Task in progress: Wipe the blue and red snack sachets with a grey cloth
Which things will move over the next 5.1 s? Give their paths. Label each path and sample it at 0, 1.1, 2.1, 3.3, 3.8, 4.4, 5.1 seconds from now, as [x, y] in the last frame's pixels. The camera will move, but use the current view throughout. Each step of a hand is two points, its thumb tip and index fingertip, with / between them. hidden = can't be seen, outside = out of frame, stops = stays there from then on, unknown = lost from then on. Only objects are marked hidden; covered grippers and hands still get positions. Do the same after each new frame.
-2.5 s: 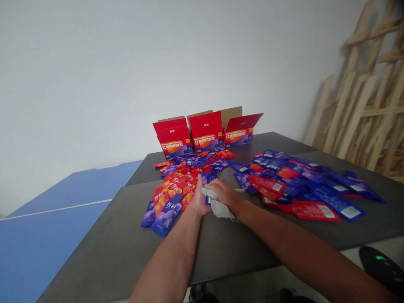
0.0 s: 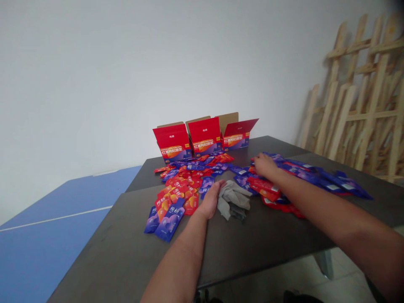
grey cloth: [234, 199] [234, 199] [229, 210] [223, 213] [232, 197] [224, 217] [236, 196]
blue snack sachet: hidden hidden [206, 185] [213, 187] [217, 191] [214, 185] [219, 193]
left hand: [218, 183]/[225, 182] [220, 185]/[226, 183] [199, 179]/[209, 175] [209, 180]/[220, 188] [214, 182]/[224, 190] [211, 182]/[222, 189] [218, 190]/[225, 191]
right hand: [255, 167]/[253, 162] [220, 164]/[221, 164] [220, 203]/[221, 187] [214, 194]/[215, 193] [226, 176]/[225, 175] [213, 203]/[213, 199] [230, 172]/[231, 173]

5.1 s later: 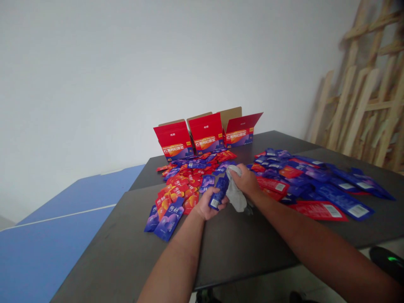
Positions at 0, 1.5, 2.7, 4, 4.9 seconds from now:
grey cloth: [236, 195] [233, 195] [234, 198] [234, 195] [230, 204]
blue snack sachet: [219, 192] [206, 185] [219, 188] [219, 192] [216, 193]
left hand: [218, 189]/[225, 189] [201, 180]/[212, 176] [219, 184]/[220, 180] [218, 183]/[224, 184] [213, 179]/[227, 184]
right hand: [231, 171]/[233, 171] [227, 176]/[229, 175] [224, 181]/[224, 178] [226, 177]/[226, 173] [220, 186]/[218, 181]

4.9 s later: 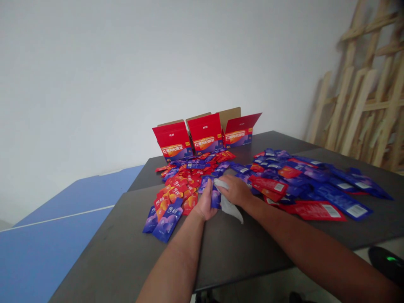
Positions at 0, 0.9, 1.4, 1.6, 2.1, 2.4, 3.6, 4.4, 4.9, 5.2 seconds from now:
grey cloth: [229, 205] [223, 218] [231, 198] [232, 194] [220, 205] [220, 205] [220, 205] [220, 205] [220, 205] [220, 200]
blue snack sachet: [215, 194] [211, 186] [218, 196] [218, 194] [210, 186] [225, 176] hidden hidden hidden hidden
blue snack sachet: hidden hidden hidden hidden hidden hidden hidden [221, 161] [219, 185] [204, 187]
left hand: [212, 180]/[226, 185] [206, 179]/[218, 183] [222, 187]/[226, 188] [220, 189]/[224, 188] [205, 180]/[211, 177] [208, 179]/[218, 176] [215, 181]/[227, 179] [218, 182]/[223, 178] [213, 180]/[218, 180] [202, 178]/[206, 182]
right hand: [219, 186]/[217, 182] [212, 204]/[210, 200] [224, 176]/[224, 173] [226, 173]/[227, 172] [218, 193]/[211, 180] [225, 180]/[221, 172] [225, 172]/[217, 168] [225, 162]/[222, 162] [225, 176]/[220, 175] [217, 199]/[219, 182]

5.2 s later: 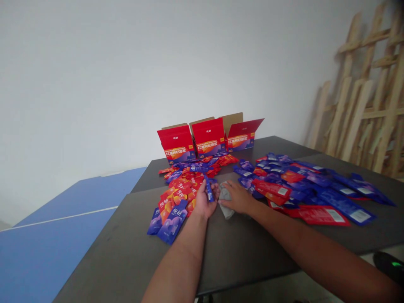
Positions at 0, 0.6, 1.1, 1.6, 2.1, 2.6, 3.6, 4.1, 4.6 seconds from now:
grey cloth: [227, 202] [228, 201] [231, 200] [231, 200] [236, 212] [235, 213] [232, 212] [232, 204] [229, 199]
blue snack sachet: [208, 189] [201, 193] [203, 193] [205, 190] [204, 191] [208, 192] [203, 192] [207, 191] [216, 198]
left hand: [206, 180]/[210, 184] [206, 184]/[207, 191] [207, 184]/[207, 191] [208, 184]/[209, 188] [208, 184]/[210, 190] [211, 184]/[212, 191] [208, 185]/[209, 191] [209, 184]/[213, 188] [218, 185]/[224, 192]
right hand: [221, 202]/[222, 185] [222, 202]/[223, 191] [226, 193]/[225, 186] [228, 194]/[223, 182] [231, 207]/[216, 193] [230, 211]/[214, 197] [229, 207]/[217, 192] [228, 197]/[224, 188] [224, 194]/[220, 186]

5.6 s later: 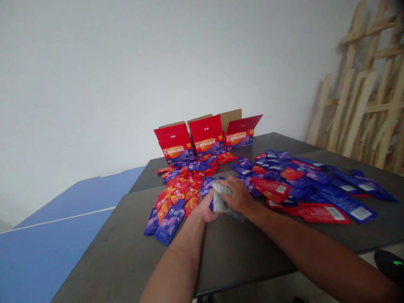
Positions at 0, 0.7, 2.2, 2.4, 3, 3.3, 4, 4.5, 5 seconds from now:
grey cloth: [222, 200] [217, 211] [231, 192] [230, 195] [229, 202] [233, 194] [219, 216] [232, 190] [220, 216]
blue snack sachet: hidden [205, 192] [210, 188] [210, 190] [218, 194] [219, 195] [212, 185] [219, 198] [213, 185]
right hand: [220, 192]/[217, 185] [218, 203]/[214, 195] [231, 180]/[229, 174] [229, 184]/[227, 178] [227, 195]/[222, 189] [230, 182]/[228, 178] [217, 208]/[208, 202] [230, 179]/[227, 174] [218, 207]/[211, 200]

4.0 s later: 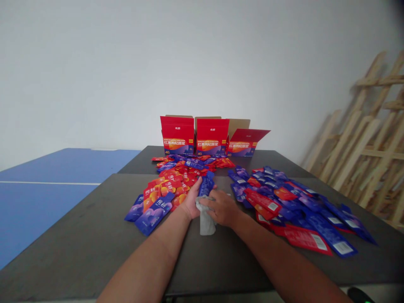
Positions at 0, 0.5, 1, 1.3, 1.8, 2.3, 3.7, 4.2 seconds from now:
grey cloth: [206, 218] [225, 196] [207, 218] [212, 207] [224, 198] [227, 196] [228, 205] [228, 205]
blue snack sachet: [206, 185] [211, 200] [207, 186] [213, 188] [210, 197] [206, 191] hidden hidden
left hand: [203, 179]/[216, 188] [213, 185]/[219, 193] [204, 180]/[213, 190] [212, 187]/[217, 193] [213, 185]/[217, 194] [204, 182]/[216, 186] [221, 192]/[223, 187] [223, 198]/[227, 192]
right hand: [206, 210]/[199, 201] [225, 184]/[223, 179] [208, 209]/[202, 201] [213, 197]/[208, 189] [225, 182]/[224, 178] [233, 179]/[233, 176] [263, 189]/[261, 190] [217, 179]/[219, 180]

